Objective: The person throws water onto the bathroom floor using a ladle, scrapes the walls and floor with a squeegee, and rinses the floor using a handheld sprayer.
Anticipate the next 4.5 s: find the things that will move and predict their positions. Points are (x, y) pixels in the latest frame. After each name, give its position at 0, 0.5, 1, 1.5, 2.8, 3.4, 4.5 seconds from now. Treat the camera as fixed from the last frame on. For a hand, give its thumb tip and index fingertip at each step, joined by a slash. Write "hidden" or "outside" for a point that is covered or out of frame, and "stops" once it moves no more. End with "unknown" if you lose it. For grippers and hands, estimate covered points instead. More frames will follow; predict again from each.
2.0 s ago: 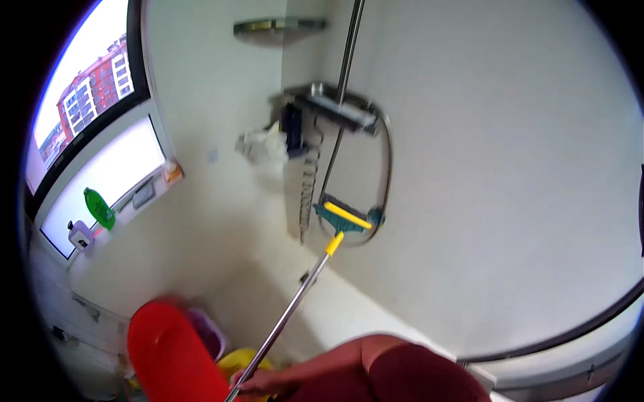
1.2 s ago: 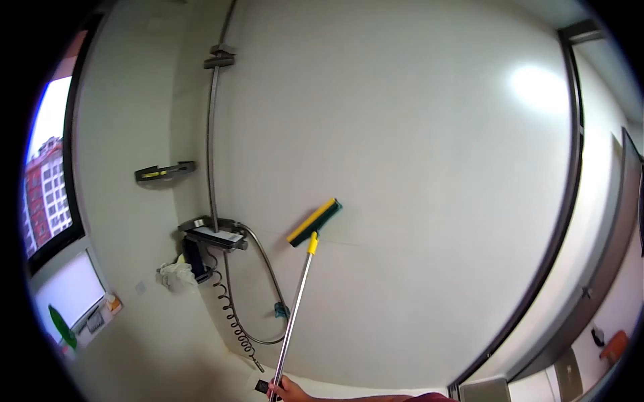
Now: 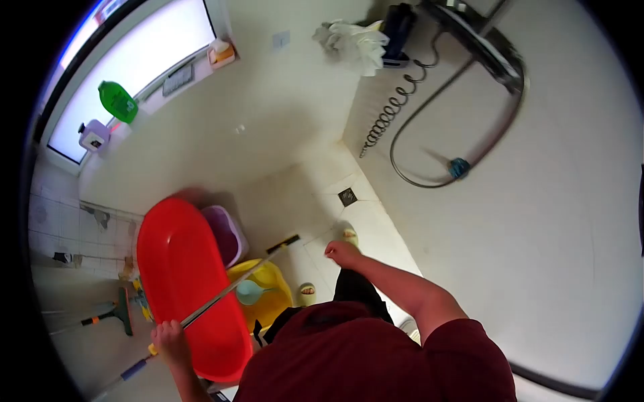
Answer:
long-handled squeegee brush with green and yellow head: (221, 295) (264, 244) (270, 257) (272, 245) (292, 293) (291, 306) (284, 302)
handheld sprayer on coiled hose: (363, 152) (357, 176) (357, 195) (338, 159) (337, 263) (276, 216) (298, 211)
left hand: (174, 328)/(175, 331) (261, 329)/(256, 336) (297, 339)/(286, 333) (301, 316)/(291, 308) (324, 326)/(324, 316) (321, 335)/(319, 324) (303, 330)/(289, 320)
right hand: (327, 255)/(329, 256) (349, 172)/(351, 172) (353, 189)/(359, 188) (349, 152)/(353, 145) (344, 277)/(345, 261) (273, 228)/(273, 242) (288, 223)/(293, 236)

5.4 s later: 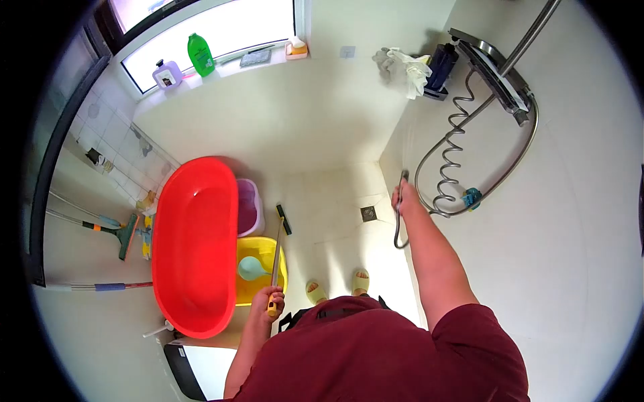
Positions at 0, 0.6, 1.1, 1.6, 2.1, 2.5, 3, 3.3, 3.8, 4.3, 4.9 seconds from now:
long-handled squeegee brush with green and yellow head: (277, 256) (274, 254) (278, 254) (285, 270) (287, 282) (287, 278) (286, 278) (276, 274) (275, 262) (305, 206) (325, 245)
handheld sprayer on coiled hose: (402, 185) (369, 220) (449, 360) (434, 315) (459, 370) outside (429, 315) (429, 310) (407, 291) (385, 279) (401, 271)
left hand: (275, 287)/(277, 288) (271, 288)/(273, 289) (265, 284)/(266, 287) (270, 290)/(271, 293) (270, 303)/(270, 305) (269, 300)/(270, 302) (271, 298)/(271, 302) (263, 300)/(263, 303) (261, 295)/(260, 295) (307, 237)/(305, 225) (299, 276)/(307, 266)
right hand: (404, 180)/(397, 189) (368, 228)/(365, 236) (445, 361)/(444, 368) (431, 322)/(437, 323) (455, 376)/(460, 377) outside (426, 324)/(433, 325) (427, 316)/(435, 316) (405, 300)/(414, 300) (384, 288)/(394, 291) (397, 279)/(406, 285)

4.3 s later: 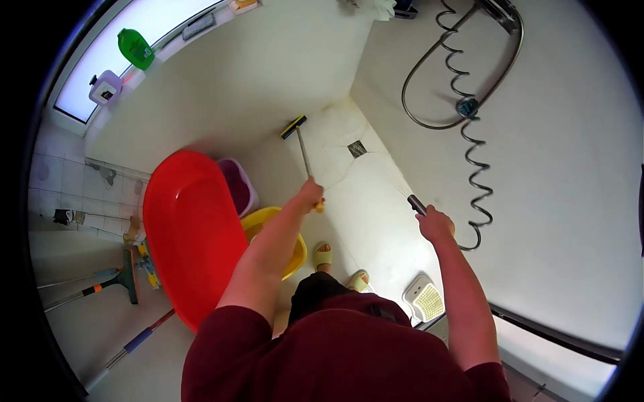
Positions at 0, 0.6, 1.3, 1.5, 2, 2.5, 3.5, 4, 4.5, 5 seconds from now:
long-handled squeegee brush with green and yellow head: (305, 158) (343, 190) (375, 113) (380, 111) (381, 97) (385, 91) (391, 78) (394, 91) (396, 77) (388, 102)
handheld sprayer on coiled hose: (418, 206) (432, 193) (449, 177) (456, 168) (452, 151) (448, 147) (449, 152) (451, 157) (458, 165) (463, 175)
left hand: (319, 189)/(311, 178) (329, 233)/(331, 220) (377, 148)/(370, 143) (388, 142)/(386, 142) (392, 133)/(391, 133) (401, 119)/(399, 117) (389, 98)/(387, 102) (417, 112)/(415, 115) (418, 89)/(416, 90) (420, 126)/(419, 128)
right hand: (420, 216)/(430, 215) (431, 203)/(440, 206) (450, 184)/(454, 187) (459, 176)/(462, 176) (454, 156)/(458, 160) (450, 153)/(455, 156) (452, 159)/(456, 162) (453, 163)/(457, 165) (458, 171)/(463, 172) (463, 182)/(467, 183)

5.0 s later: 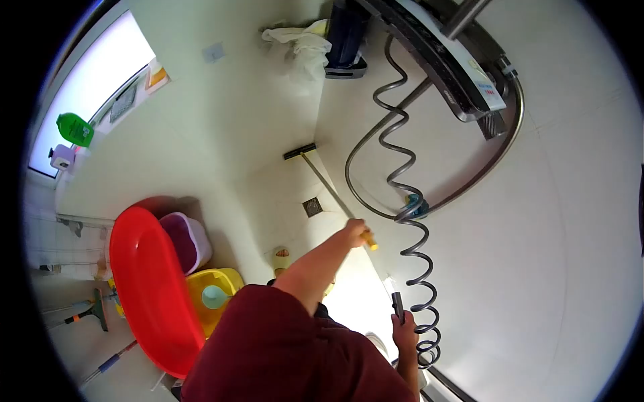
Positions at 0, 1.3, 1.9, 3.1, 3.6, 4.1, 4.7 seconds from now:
long-handled squeegee brush with green and yellow head: (331, 191) (287, 202) (269, 245) (287, 217) (297, 207) (215, 254) (268, 255)
handheld sprayer on coiled hose: (399, 307) (370, 295) (368, 304) (371, 311) (366, 313) (354, 314) (361, 314)
left hand: (367, 225)/(366, 226) (285, 245)/(282, 231) (246, 288)/(249, 269) (297, 252)/(295, 244) (305, 248)/(298, 233) (211, 303)/(211, 289) (294, 294)/(285, 286)
right hand: (393, 317)/(402, 314) (367, 308)/(380, 304) (366, 316)/(378, 311) (368, 322)/(380, 318) (365, 324)/(377, 319) (354, 324)/(367, 318) (362, 325)/(374, 318)

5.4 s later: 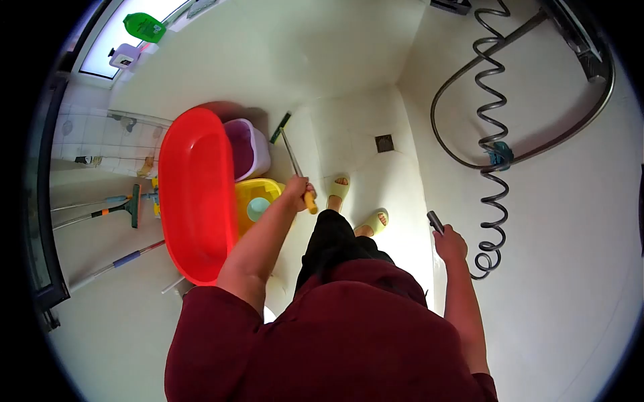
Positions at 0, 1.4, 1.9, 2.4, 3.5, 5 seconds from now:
long-handled squeegee brush with green and yellow head: (293, 159) (304, 142) (391, 158) (365, 151) (317, 103) (327, 64)
handheld sprayer on coiled hose: (436, 223) (405, 236) (433, 244) (447, 251) (392, 135) (404, 109)
left hand: (310, 180)/(307, 181) (311, 170)/(310, 170) (388, 176)/(383, 181) (358, 178)/(356, 176) (298, 144)/(297, 136) (324, 57)/(320, 57)
right hand: (436, 233)/(445, 233) (404, 239)/(411, 245) (431, 246)/(437, 253) (452, 260)/(461, 259) (404, 124)/(406, 124) (420, 214)/(423, 213)

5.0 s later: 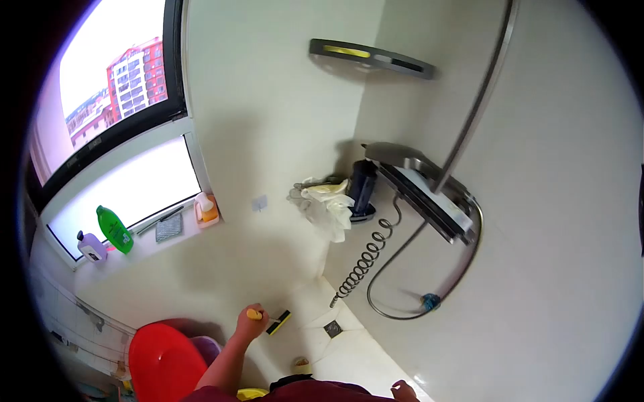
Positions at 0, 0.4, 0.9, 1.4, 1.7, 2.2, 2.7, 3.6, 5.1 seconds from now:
long-handled squeegee brush with green and yellow head: (270, 320) (276, 334) (290, 331) (287, 316) (271, 299) (259, 283) (255, 286) (266, 301) (255, 316)
left hand: (265, 314)/(261, 314) (264, 309)/(259, 312) (276, 305)/(273, 310) (269, 282)/(264, 286) (260, 267)/(254, 270) (248, 257)/(244, 257) (249, 253)/(246, 248) (243, 253)/(238, 258) (228, 288)/(228, 289)
right hand: (392, 389)/(394, 387) outside outside outside outside outside outside outside outside

